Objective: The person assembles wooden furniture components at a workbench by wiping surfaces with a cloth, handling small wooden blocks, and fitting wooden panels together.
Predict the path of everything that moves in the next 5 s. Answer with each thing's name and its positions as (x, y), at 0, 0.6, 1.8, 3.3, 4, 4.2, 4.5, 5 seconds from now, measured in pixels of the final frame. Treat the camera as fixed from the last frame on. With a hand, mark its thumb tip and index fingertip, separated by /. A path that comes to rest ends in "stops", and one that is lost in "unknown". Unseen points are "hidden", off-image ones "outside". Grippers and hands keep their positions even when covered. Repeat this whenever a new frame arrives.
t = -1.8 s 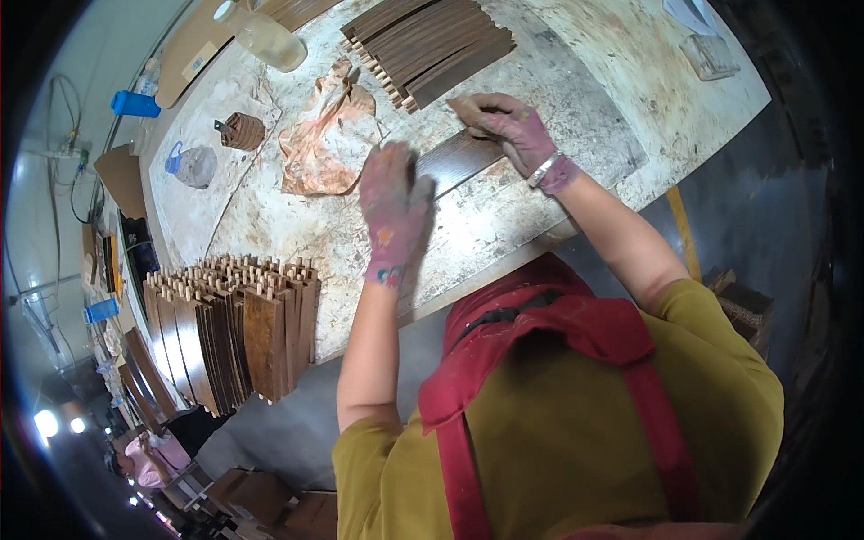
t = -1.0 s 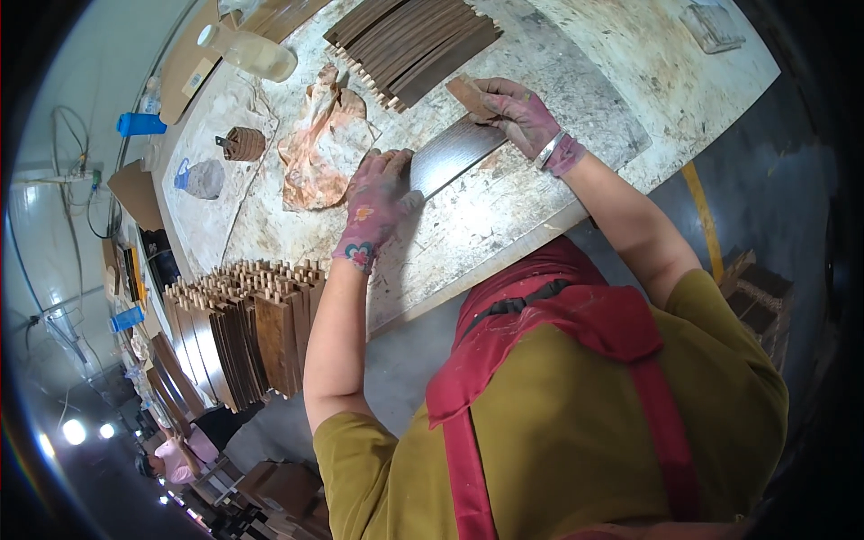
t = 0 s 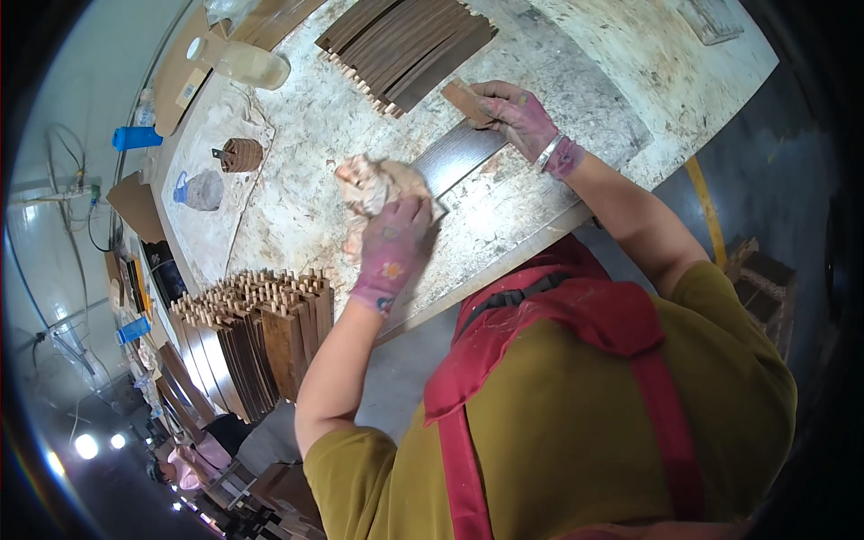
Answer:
small brown sanding block: (466, 101) (465, 99) (540, 77) (501, 114) (595, 134) (561, 115) (503, 81) (538, 127)
stained white and orange cloth: (378, 193) (358, 202) (306, 230) stops
brown wooden slat with dowels: (454, 159) (450, 161) (445, 154) (274, 336) (280, 358) stops
brown wooden slat with dowels: (450, 70) (450, 70) (450, 70) (450, 70) (456, 74) (465, 131) (473, 120) (474, 123)
left hand: (419, 225)/(425, 205) (390, 229)/(403, 209) (415, 163)/(420, 164) (309, 352)/(278, 335) (429, 118)/(424, 84) (430, 155)/(421, 124) (468, 159)/(456, 116) (458, 149)/(448, 114)
right hand: (479, 97)/(468, 91) (478, 95)/(467, 90) (566, 79)/(542, 67) (523, 113)/(492, 111) (606, 138)/(587, 116) (578, 108)/(559, 98) (499, 80)/(505, 76) (537, 127)/(538, 117)

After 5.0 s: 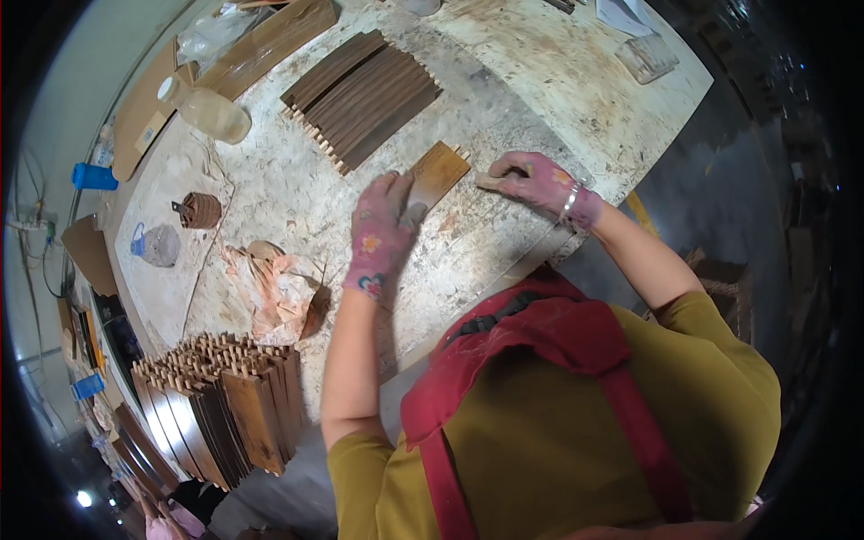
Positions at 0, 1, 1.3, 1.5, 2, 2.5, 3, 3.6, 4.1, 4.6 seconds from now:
small brown sanding block: (491, 182) (473, 170) (505, 142) (467, 155) (359, 220) (467, 114) (439, 135) (432, 167) (336, 205) (458, 123)
brown wooden slat with dowels: (431, 181) (422, 190) (423, 189) (405, 199) (409, 218) (433, 190) (414, 179) (391, 195) (391, 202) (399, 193)
left hand: (417, 206)/(407, 173) (408, 197)/(402, 170) (410, 196)/(405, 169) (474, 207)/(458, 173) (492, 224)/(466, 191) (422, 216)/(406, 185) (404, 215)/(391, 175) (449, 226)/(430, 192) (458, 222)/(438, 197) (450, 226)/(426, 188)
right hand: (491, 182)/(491, 173) (488, 178)/(469, 167) (514, 153)/(497, 143) (485, 158)/(465, 143) (368, 221)/(356, 222) (476, 128)/(465, 107) (442, 142)/(441, 125) (452, 185)/(432, 178) (350, 216)/(338, 206) (468, 132)/(454, 121)

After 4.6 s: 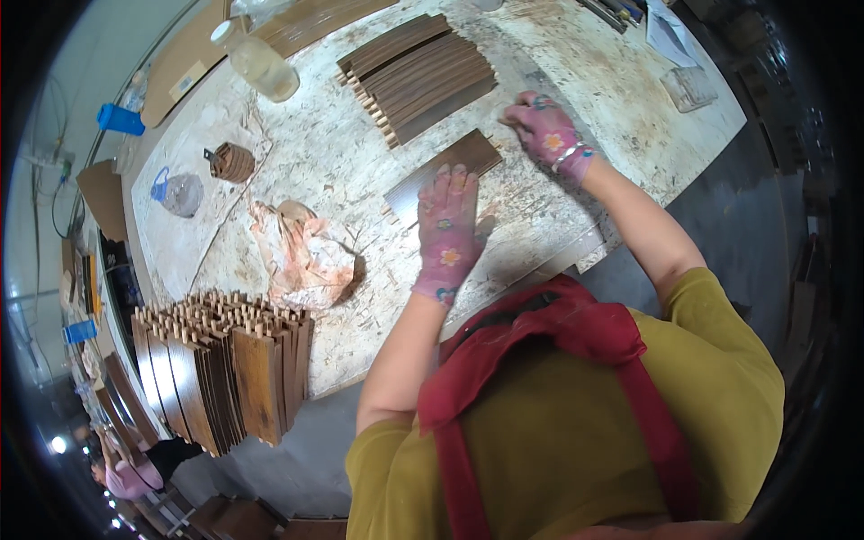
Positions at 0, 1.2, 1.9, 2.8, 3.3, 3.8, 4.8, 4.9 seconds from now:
small brown sanding block: (508, 119) (537, 161) (525, 124) (597, 183) (518, 138) (501, 152) (545, 132) (536, 140)
brown wooden slat with dowels: (441, 177) (471, 229) (335, 325) (250, 390) stops
brown wooden slat with dowels: (450, 113) (450, 113) (450, 113) (468, 116) (467, 166) (466, 165) (463, 173) (471, 167)
left hand: (488, 216)/(471, 176) (412, 275)/(385, 240) (357, 344)/(311, 323) (427, 146)/(413, 123) (452, 204)/(446, 160) (447, 202)/(451, 160) (444, 185)/(443, 157) (463, 192)/(457, 163)
right hand: (516, 129)/(504, 116) (556, 162)/(538, 151) (547, 131)/(523, 115) (614, 185)/(593, 168) (524, 141)/(518, 136) (507, 163)/(507, 147) (556, 144)/(541, 128) (548, 147)/(533, 123)

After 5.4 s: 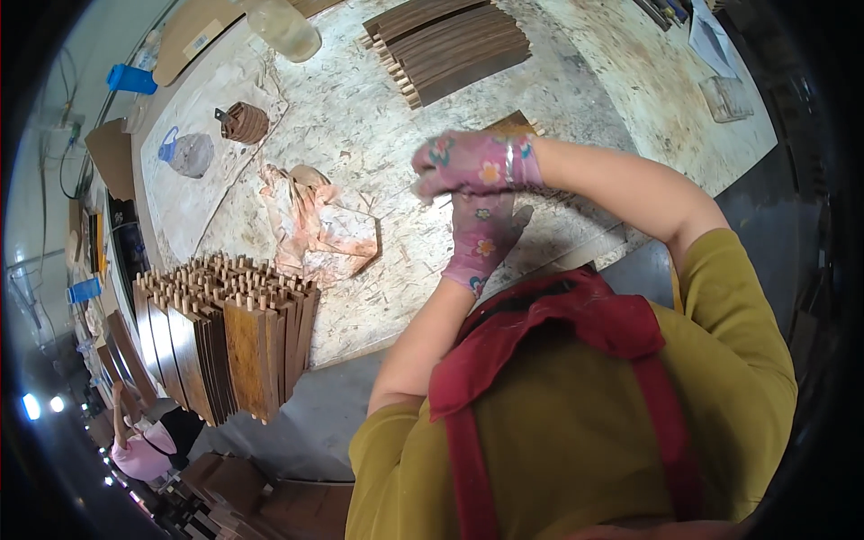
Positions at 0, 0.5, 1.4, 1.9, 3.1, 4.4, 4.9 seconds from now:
small brown sanding block: (423, 188) (541, 112) (588, 148) (549, 115) (424, 213) (564, 134) (572, 141)
brown wooden slat with dowels: (493, 143) (478, 157) (488, 154) (469, 131) (487, 151) (497, 171) (516, 204)
left hand: (527, 215)/(513, 180) (522, 212)/(510, 166) (478, 186)/(456, 136) (471, 171)/(455, 122) (516, 211)/(508, 185) (455, 209)/(459, 166) (497, 245)/(493, 202)
right hand: (443, 194)/(425, 189) (546, 119)/(542, 99) (598, 151)/(587, 139) (559, 115)/(550, 107) (435, 219)/(420, 204) (588, 138)/(569, 125) (591, 156)/(576, 137)

